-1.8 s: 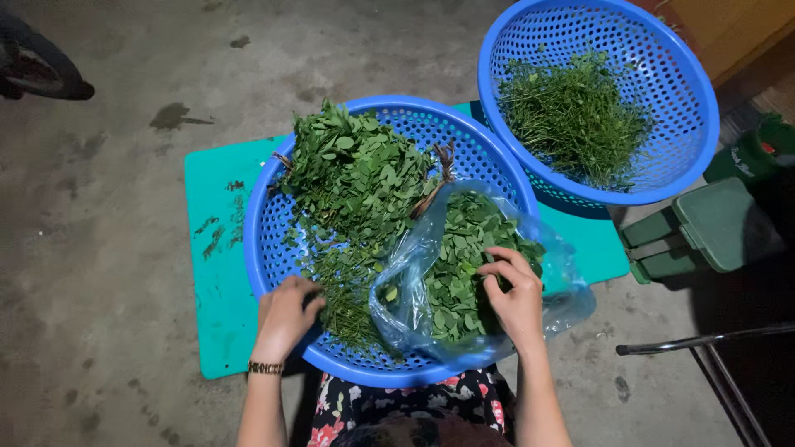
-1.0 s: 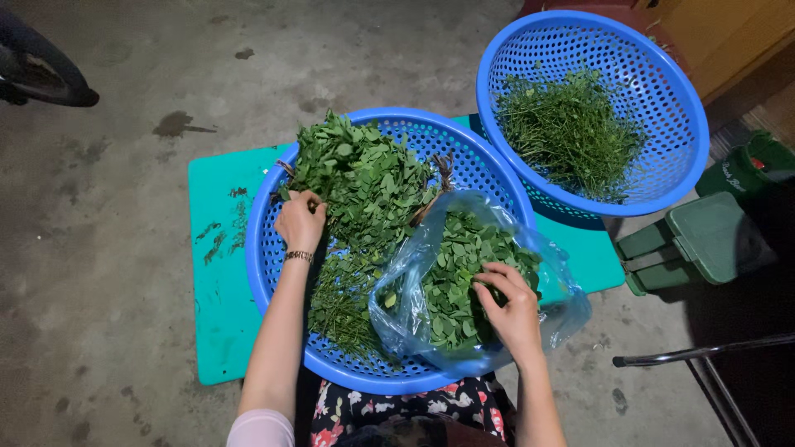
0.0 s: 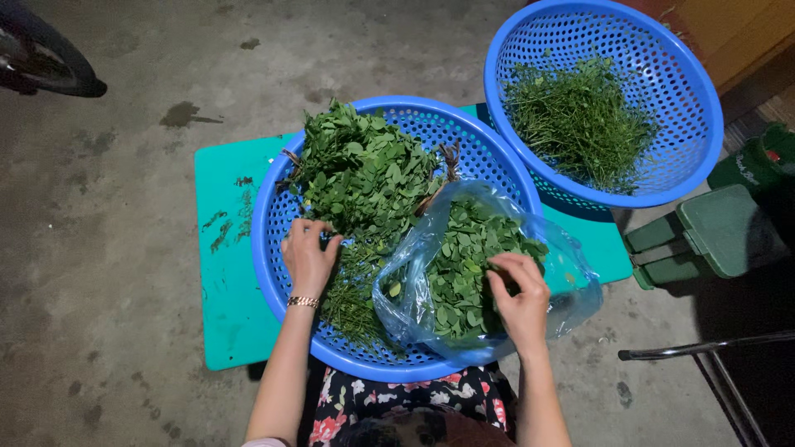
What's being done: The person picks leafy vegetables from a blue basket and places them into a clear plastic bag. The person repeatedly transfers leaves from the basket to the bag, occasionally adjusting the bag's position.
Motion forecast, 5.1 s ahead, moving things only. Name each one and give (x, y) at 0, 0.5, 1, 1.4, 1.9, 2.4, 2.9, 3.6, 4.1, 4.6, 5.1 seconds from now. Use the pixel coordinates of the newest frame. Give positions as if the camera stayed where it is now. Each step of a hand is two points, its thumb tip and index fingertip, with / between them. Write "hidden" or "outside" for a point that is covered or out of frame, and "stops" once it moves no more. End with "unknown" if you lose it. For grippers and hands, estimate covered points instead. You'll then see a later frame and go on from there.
small green leafy sprig: (328, 235) (326, 227) (341, 216) (362, 222) (470, 265) (461, 280) (352, 260) hidden hidden hidden hidden
green leafy sprig: hidden hidden hidden (299, 240) (299, 240) (299, 240) (299, 240) (299, 240) (304, 220) (322, 216) (290, 198)
left hand: (340, 239)/(328, 230) (317, 220)/(316, 219) (325, 227)/(321, 220) (344, 221)/(340, 213) (442, 280)/(441, 271) (439, 283)/(433, 281) (338, 264)/(332, 258) (343, 320)/(335, 302) (315, 219)/(303, 210) (292, 185)/(290, 183) (278, 175)/(274, 177)
right hand: (492, 274)/(493, 262) (500, 275)/(497, 267) (496, 275)/(496, 267) (492, 274)/(492, 267) (449, 279)/(453, 255) (461, 278)/(462, 273) (504, 256)/(508, 242) (506, 265)/(508, 248) (503, 275)/(508, 257) (489, 266)/(488, 258) (485, 269)/(483, 261)

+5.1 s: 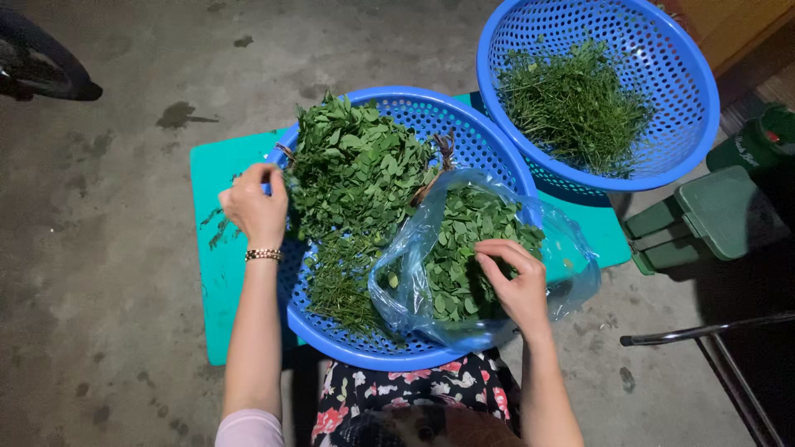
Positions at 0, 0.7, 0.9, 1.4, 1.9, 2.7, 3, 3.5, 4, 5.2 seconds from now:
green leafy sprig: (286, 194) (438, 239) (441, 250) (409, 233) (290, 259) hidden hidden hidden hidden hidden
green leafy sprig: hidden hidden hidden hidden hidden (306, 227) (315, 214) (440, 226) (455, 252) hidden
left hand: (273, 172)/(270, 174) (422, 232)/(422, 228) (429, 233)/(424, 231) (395, 227)/(390, 227) (281, 264)/(278, 265) (308, 231)/(296, 224) (288, 215)/(287, 210) (414, 236)/(418, 231) (452, 236)/(459, 232) (329, 173)/(327, 175)
right hand: (482, 258)/(480, 250) (444, 249)/(447, 233) (440, 245)/(444, 239) (448, 267)/(454, 263) (493, 246)/(493, 235) (496, 253)/(497, 240) (487, 252)/(486, 244) (443, 239)/(441, 210) (452, 255)/(441, 265) (508, 246)/(509, 241)

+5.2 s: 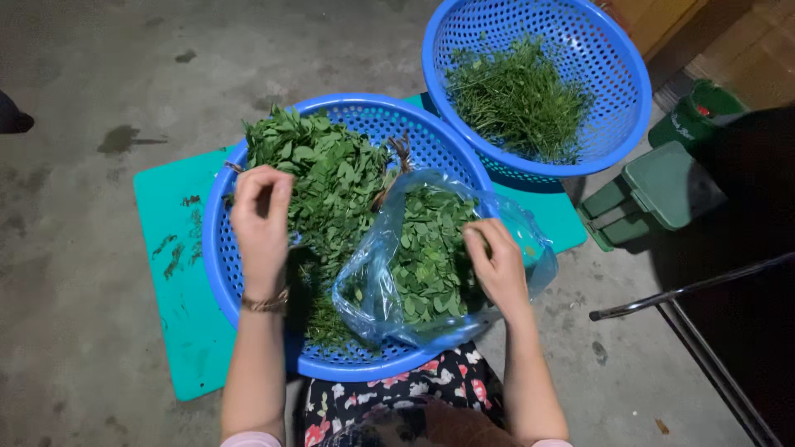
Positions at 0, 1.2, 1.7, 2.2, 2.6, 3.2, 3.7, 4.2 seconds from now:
branched green leafy sprig: hidden hidden (278, 243) (367, 268) (419, 252) (413, 251) stops
left hand: (284, 187)/(283, 189) (283, 263)/(294, 254) (267, 246)/(265, 240) (348, 244)/(344, 232) (402, 243)/(403, 230) (398, 236)/(402, 212) (404, 242)/(403, 235) (403, 223)/(398, 221)
right hand: (469, 241)/(470, 235) (463, 249)/(462, 233) (462, 247)/(464, 238) (441, 248)/(438, 238) (423, 255)/(428, 241) (424, 250)/(430, 244) (413, 248)/(416, 244) (419, 233)/(423, 229)

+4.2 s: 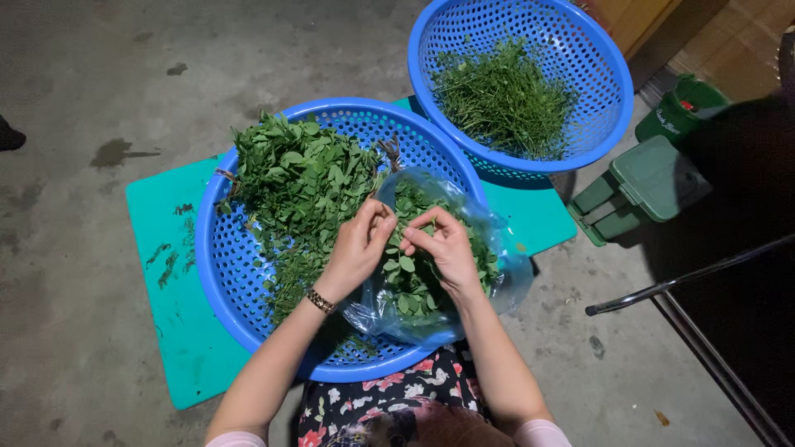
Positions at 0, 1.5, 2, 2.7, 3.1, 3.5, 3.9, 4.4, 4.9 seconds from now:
branched green leafy sprig: (401, 251) (431, 256) (407, 268) (413, 254) (374, 237) (410, 235) (300, 233) hidden hidden
left hand: (392, 220)/(388, 219) (282, 296)/(272, 278) (400, 258)/(402, 248) (385, 253)/(380, 251) (359, 236)/(354, 232) (401, 230)/(395, 228) (288, 240)/(280, 231) (280, 305)/(270, 310) (276, 249)/(262, 240)
right hand: (409, 229)/(412, 226) (428, 239)/(432, 234) (414, 259)/(416, 255) (438, 254)/(442, 250) (455, 240)/(456, 237) (415, 241)/(418, 234) (452, 238)/(451, 230) (449, 245)/(452, 234) (454, 247)/(455, 240)

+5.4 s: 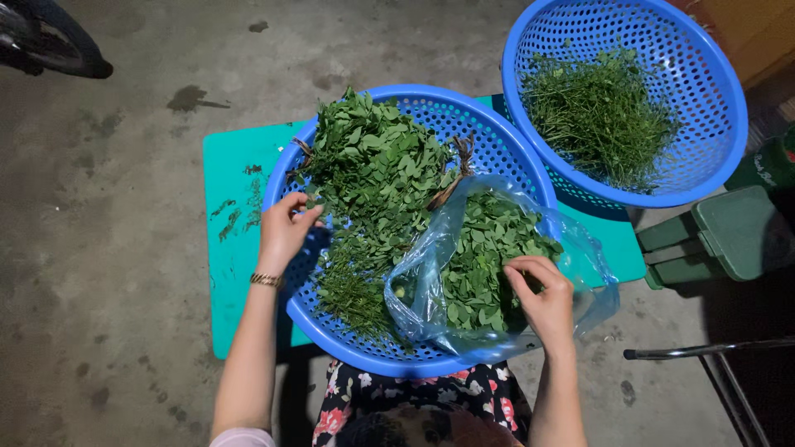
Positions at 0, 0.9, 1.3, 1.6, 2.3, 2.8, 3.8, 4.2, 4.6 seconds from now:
small green leafy sprig: (318, 205) (477, 259) (477, 264) (485, 263) (497, 262) hidden hidden hidden hidden
left hand: (323, 211)/(317, 207) (463, 258)/(459, 251) (469, 264)/(466, 255) (460, 254)/(461, 249) (482, 266)/(479, 260) (490, 275)/(486, 257) (498, 278)/(492, 271) (490, 281)/(477, 269) (478, 269)/(486, 241)
right hand: (509, 271)/(511, 265) (497, 260)/(496, 256) (485, 263)/(485, 256) (508, 264)/(512, 258) (511, 262)/(512, 262) (532, 263)/(535, 261) (532, 259)/(533, 257) (531, 263)/(532, 259) (514, 265)/(516, 261)

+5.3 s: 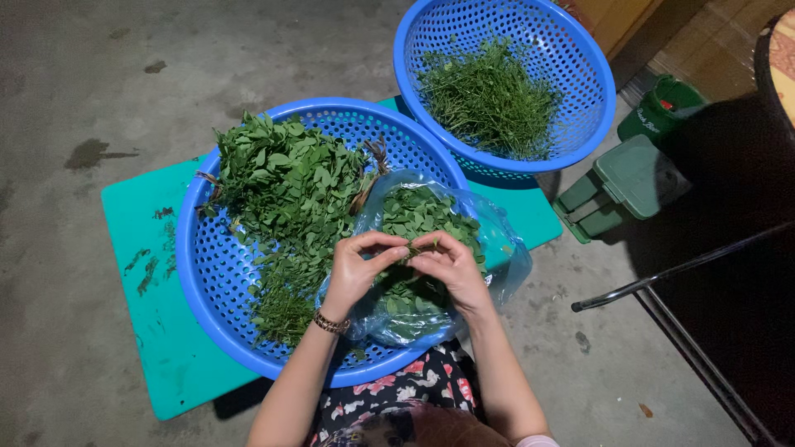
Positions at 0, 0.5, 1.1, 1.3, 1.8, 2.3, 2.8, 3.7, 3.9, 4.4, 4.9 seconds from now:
thin green leafy stem: (411, 252) (396, 242) (307, 249) (281, 286) hidden hidden hidden hidden hidden hidden hidden
small green leafy sprig: hidden hidden hidden hidden hidden (287, 255) (317, 257) (384, 277) (379, 282) hidden hidden
left hand: (401, 251)/(403, 242) (384, 238)/(384, 229) (295, 257)/(295, 250) (270, 292)/(270, 283) (275, 302)/(265, 284) (286, 259)/(282, 255) (296, 265)/(300, 251) (372, 281)/(369, 278) (368, 282)/(365, 281) (264, 311)/(248, 310) (319, 258)/(318, 252)
right hand: (419, 259)/(417, 247) (419, 259)/(422, 251) (443, 253)/(443, 234) (460, 240)/(461, 239) (465, 254)/(470, 240) (457, 257)/(458, 246) (390, 271)/(387, 252) (387, 285)/(382, 274) (397, 285)/(392, 280) (439, 253)/(443, 241) (447, 255)/(448, 245)

